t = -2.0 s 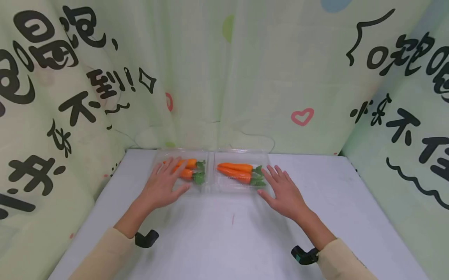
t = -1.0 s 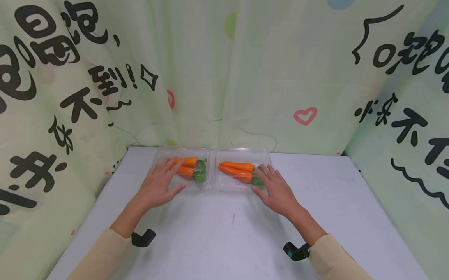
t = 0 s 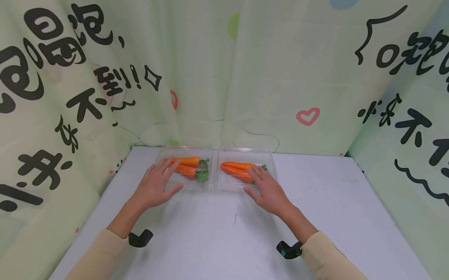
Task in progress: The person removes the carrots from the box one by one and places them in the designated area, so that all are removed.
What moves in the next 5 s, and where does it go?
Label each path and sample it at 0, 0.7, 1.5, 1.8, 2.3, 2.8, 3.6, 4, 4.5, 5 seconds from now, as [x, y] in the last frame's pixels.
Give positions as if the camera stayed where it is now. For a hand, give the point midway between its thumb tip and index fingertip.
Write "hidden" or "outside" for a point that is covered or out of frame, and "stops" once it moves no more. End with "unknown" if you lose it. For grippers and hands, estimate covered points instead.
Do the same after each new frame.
left hand: [188, 173] [186, 173] [179, 173] [178, 173] [174, 173] [170, 173] [166, 174] stops

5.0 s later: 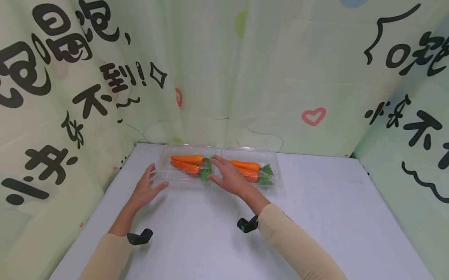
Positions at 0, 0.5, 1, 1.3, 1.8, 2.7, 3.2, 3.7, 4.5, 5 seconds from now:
right hand: [215, 168] [211, 168] [209, 169] [207, 169] [204, 169] [203, 171] [203, 173] stops

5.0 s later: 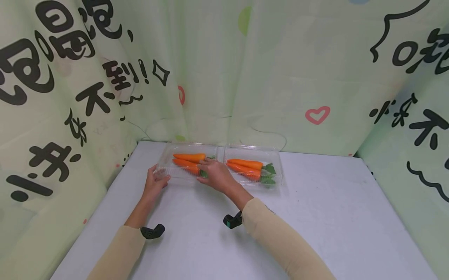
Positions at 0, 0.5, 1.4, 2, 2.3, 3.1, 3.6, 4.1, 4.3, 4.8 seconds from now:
left hand: [171, 169] [169, 169] [167, 169] [168, 169] [168, 168] [167, 169] [167, 170] [161, 169] [163, 169] [166, 170]
right hand: [202, 172] [202, 172] [202, 173] [203, 172] [203, 172] [202, 172] [205, 169] [204, 168] [205, 167] [204, 164]

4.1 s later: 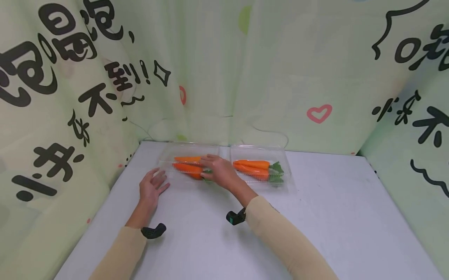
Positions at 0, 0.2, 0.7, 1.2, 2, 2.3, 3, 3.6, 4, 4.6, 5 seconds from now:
right hand: [206, 168] [206, 167] [206, 163] [214, 146] [218, 146] [216, 152] [214, 168] [212, 175] [207, 171] [204, 170] [203, 171]

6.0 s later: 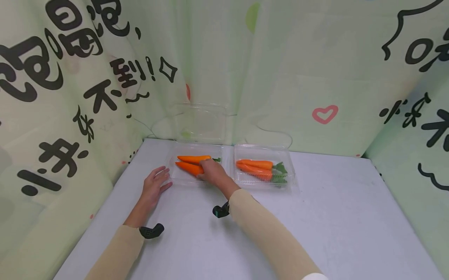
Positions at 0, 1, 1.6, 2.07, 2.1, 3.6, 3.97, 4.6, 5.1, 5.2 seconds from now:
orange carrot with green leaves: [195, 169] [193, 167] [193, 165] [194, 162] [194, 162] [199, 155] [202, 154] [206, 154] stops
right hand: [202, 169] [198, 166] [205, 169] [206, 165] [206, 165] [214, 159] [217, 159] [220, 159] stops

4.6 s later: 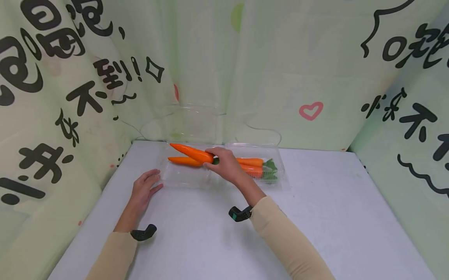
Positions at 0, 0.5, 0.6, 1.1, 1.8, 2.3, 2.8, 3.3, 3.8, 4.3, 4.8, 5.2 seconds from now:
orange carrot with green leaves: [196, 153] [197, 153] [198, 153] [205, 152] [212, 152] [216, 152] [223, 152] [236, 151] [246, 151] [256, 150] [267, 152] [271, 153]
right hand: [210, 158] [212, 158] [212, 158] [218, 156] [225, 157] [229, 157] [236, 157] [248, 156] [258, 156] [268, 156] [278, 156] [283, 159]

